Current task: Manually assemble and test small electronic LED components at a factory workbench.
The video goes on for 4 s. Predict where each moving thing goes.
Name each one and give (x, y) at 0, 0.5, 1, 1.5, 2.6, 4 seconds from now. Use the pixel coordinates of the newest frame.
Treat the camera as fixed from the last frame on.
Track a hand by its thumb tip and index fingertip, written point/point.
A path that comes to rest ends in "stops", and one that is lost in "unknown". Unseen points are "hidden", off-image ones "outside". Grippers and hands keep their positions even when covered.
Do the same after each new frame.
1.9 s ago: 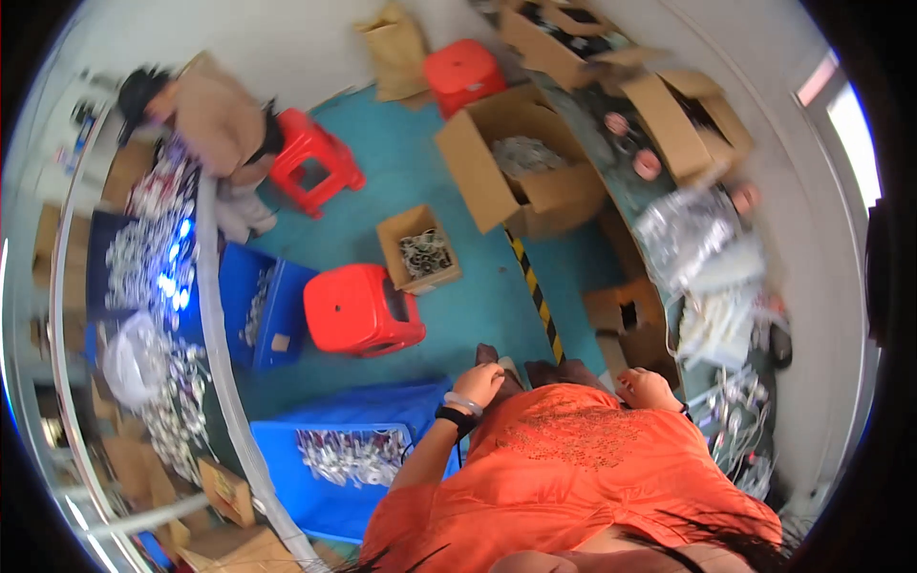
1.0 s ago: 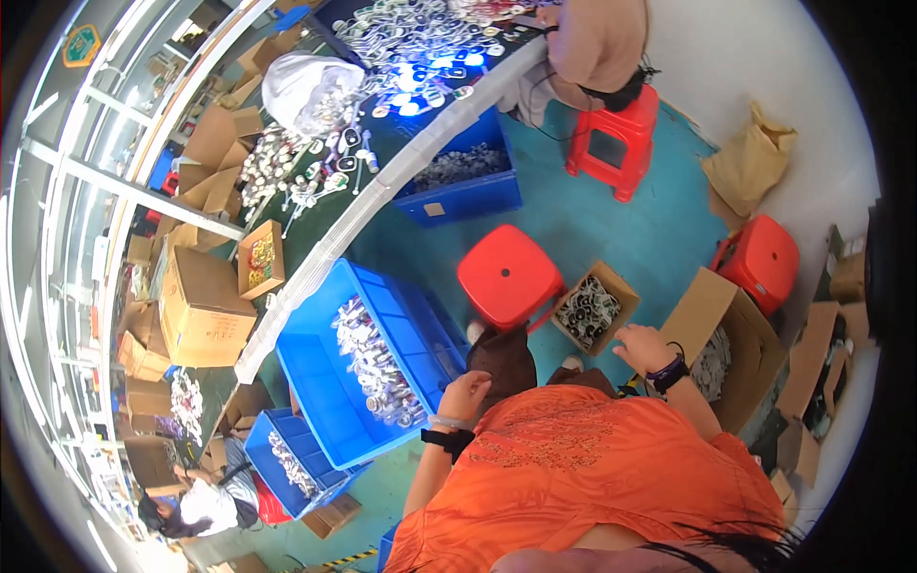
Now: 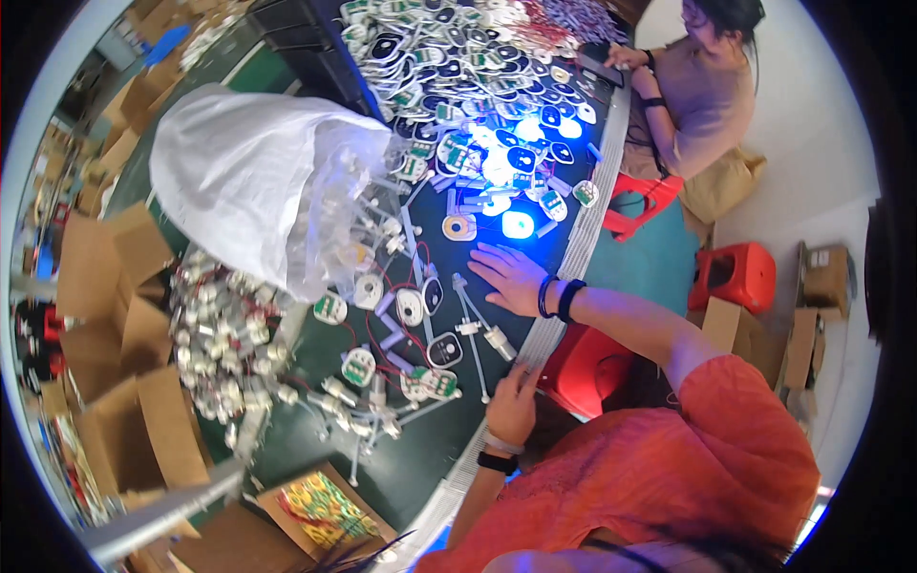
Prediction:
left hand: (528, 392)/(539, 367) (526, 385)/(530, 375) (507, 387)/(520, 379) (485, 376)/(500, 395) (501, 372)/(486, 379) (429, 391)/(410, 401)
right hand: (490, 294)/(474, 262) (493, 310)/(470, 270) (517, 303)/(496, 292) (599, 321)/(598, 325) (569, 279)/(560, 280) (507, 370)/(497, 368)

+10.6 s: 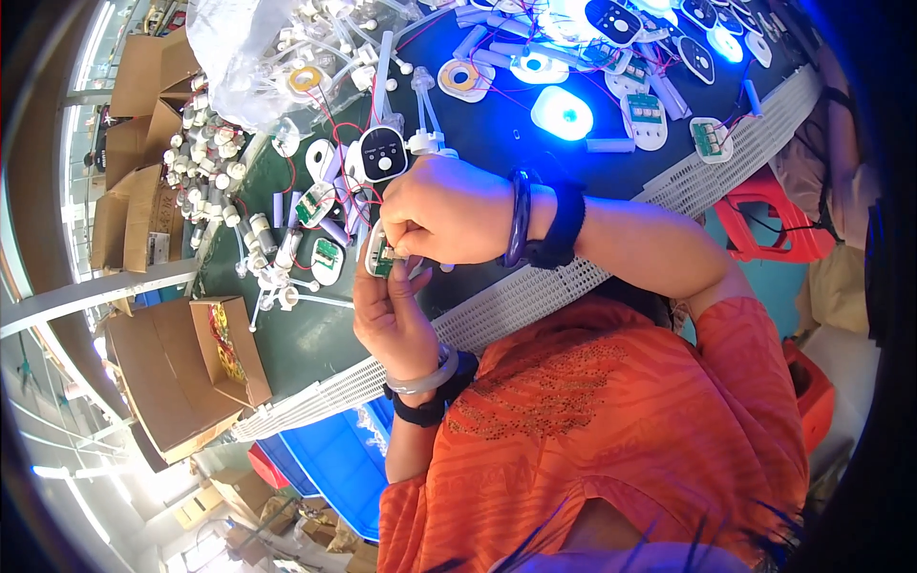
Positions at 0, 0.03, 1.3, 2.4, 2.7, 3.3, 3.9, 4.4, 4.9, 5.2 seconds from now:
oval control panel with wired battery and LED: (381, 251) (381, 251) (392, 270) (311, 225) (238, 219) (42, 281) (63, 258) (106, 244) (66, 304) (70, 322)
small pump motor with tubes: (426, 143) (426, 143) (426, 143) (413, 208) (392, 197) (318, 214) (348, 203) (363, 189) (333, 161) (348, 211)
left hand: (395, 262)/(380, 238) (396, 262)/(381, 237) (391, 286)/(377, 263) (297, 250)/(286, 227) (213, 235)/(203, 209) (42, 316)/(25, 275) (61, 292)/(41, 255) (97, 271)/(84, 243) (60, 335)/(42, 294) (66, 348)/(42, 305)
right hand: (408, 242)/(413, 235) (408, 243)/(413, 236) (434, 278)/(412, 271) (428, 221)/(406, 205) (387, 235)/(390, 198) (381, 202)/(369, 200) (388, 240)/(374, 220) (432, 237)/(424, 206) (430, 158)/(424, 128) (432, 155)/(379, 93)

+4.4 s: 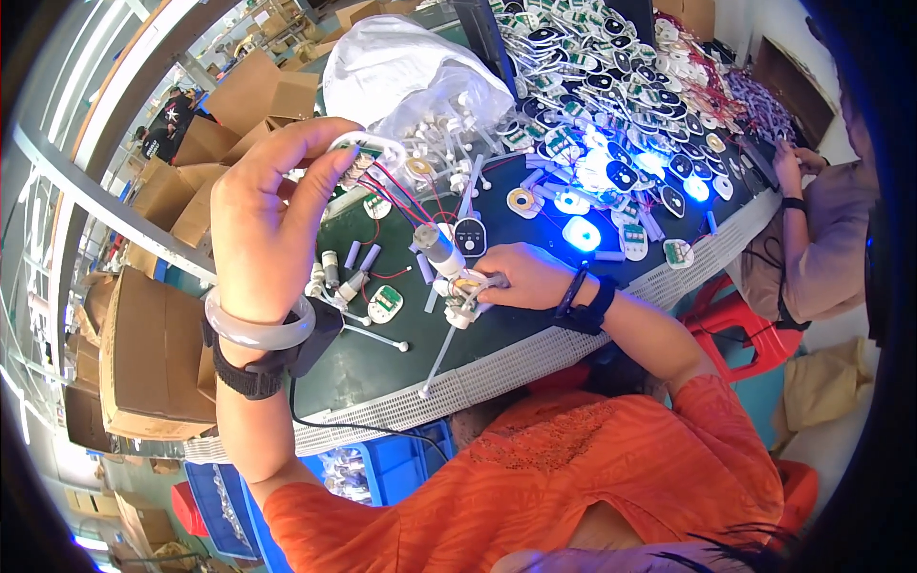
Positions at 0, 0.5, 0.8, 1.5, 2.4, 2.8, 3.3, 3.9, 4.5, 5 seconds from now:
oval control panel with wired battery and LED: (367, 150) (304, 149) (327, 155) (330, 187) (335, 193) (291, 355) (239, 560) hidden hidden hidden
small pump motor with tubes: (441, 254) (439, 221) (452, 248) (410, 306) (449, 316) (408, 391) (290, 525) hidden hidden hidden
white panel with green board and battery: hidden hidden hidden (462, 219) (510, 233) stops
left hand: (341, 158)/(344, 137) (274, 158)/(266, 127) (293, 164)/(290, 127) (288, 197)/(287, 153) (285, 194)/(288, 151) (258, 366)/(260, 339) (175, 546)/(217, 539) (393, 464)/(392, 466) (314, 470)/(319, 471) (459, 316)/(439, 314)
right hand: (482, 299)/(478, 279) (508, 234)/(507, 216) (526, 220)/(505, 182) (487, 178)/(478, 179) (490, 298)/(405, 281) (416, 425)/(380, 386) (441, 413)/(420, 405) (477, 356)/(472, 361) (519, 298)/(513, 301) (575, 324)/(571, 315)

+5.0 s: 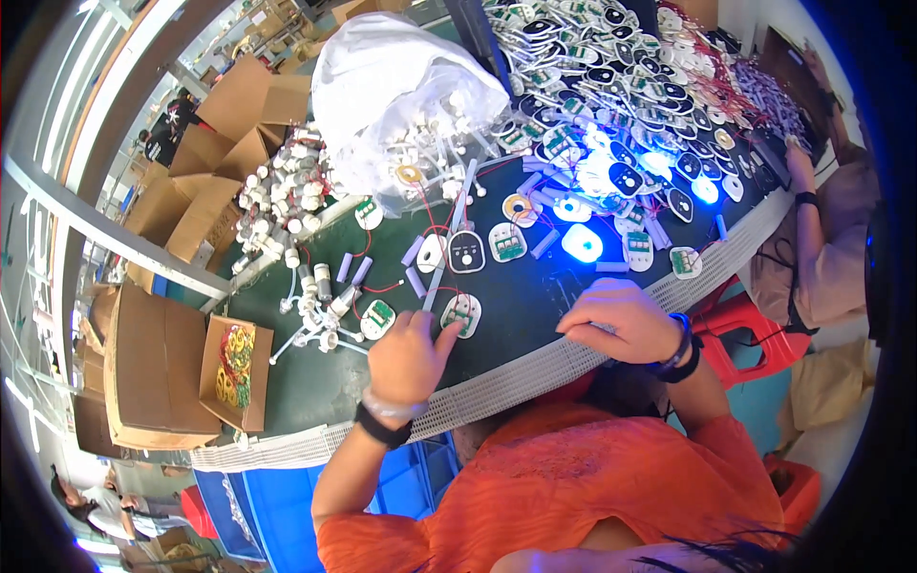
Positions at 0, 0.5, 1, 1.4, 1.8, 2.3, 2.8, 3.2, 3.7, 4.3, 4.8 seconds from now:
oval control panel with wired battery and LED: (460, 315) (407, 328) (264, 355) (167, 312) (198, 350) (338, 350) (407, 315) (424, 351) (435, 347) (454, 347) (464, 347)
small pump motor with tubes: (341, 304) (341, 304) (341, 304) (341, 304) (341, 304) (341, 304) (341, 304) (341, 304) (341, 304) (340, 305) (331, 334)
white panel with green board and battery: (507, 242) (507, 242) (507, 242) (507, 242) (507, 242) (549, 231) (521, 256) (521, 261) stops
black-faced oval panel with wires: (466, 251) (466, 251) (416, 352) (419, 364) (419, 364) (419, 364) hidden hidden hidden hidden hidden
left hand: (453, 331)/(434, 327) (418, 341)/(400, 319) (259, 363)/(247, 335) (150, 324)/(152, 286) (170, 348)/(179, 302) (300, 343)/(321, 288) (389, 300)/(401, 280) (412, 342)/(425, 323) (422, 339)/(436, 323) (443, 338)/(457, 323) (451, 340)/(465, 330)
right hand: (573, 344)/(568, 335) (591, 312)/(588, 308) (565, 244)/(566, 236) (550, 276)/(540, 254) (581, 246)/(571, 236) (573, 190)/(557, 173) (563, 212)/(550, 207) (587, 244)/(584, 239) (471, 198)/(470, 201) (357, 294)/(352, 293) (358, 349)/(352, 349)

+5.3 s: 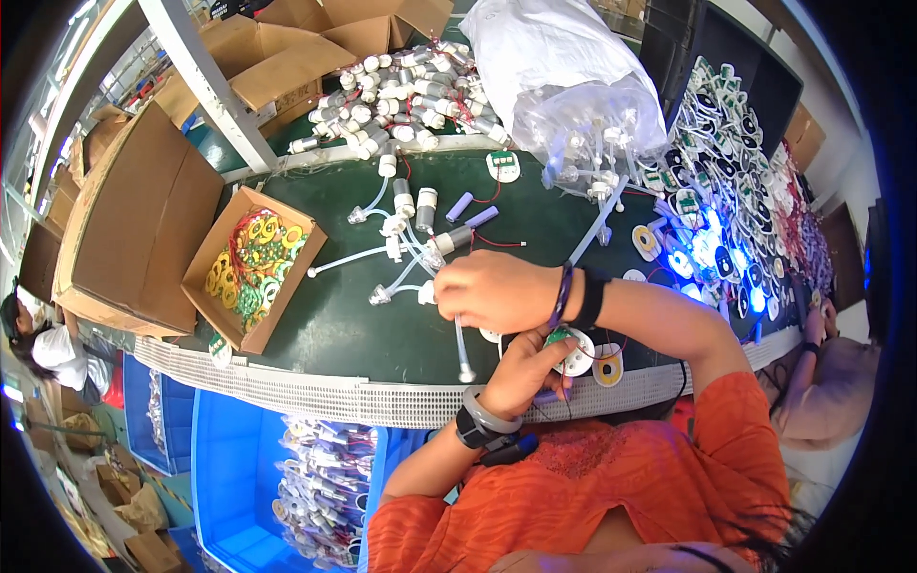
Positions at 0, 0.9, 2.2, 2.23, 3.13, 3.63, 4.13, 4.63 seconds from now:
oval control panel with wired battery and LED: (569, 351) (559, 346) (530, 351) (530, 350) (595, 331) (594, 340) (581, 328) (589, 324)
small pump motor with tubes: (449, 244) (623, 268) hidden hidden (687, 307) stops
left hand: (572, 340)/(579, 335) (558, 333)/(569, 322) (527, 339)/(537, 319) (528, 338)/(537, 318) (610, 340)/(611, 327) (611, 354)/(611, 339) (599, 338)/(598, 329) (588, 328)/(592, 306)
right hand: (464, 316)/(458, 313) (712, 196)/(693, 186) (596, 278)/(599, 265) (599, 276)/(604, 263) (596, 342)/(605, 301) (600, 352)/(610, 298) (603, 355)/(605, 304) (624, 335)/(622, 332)

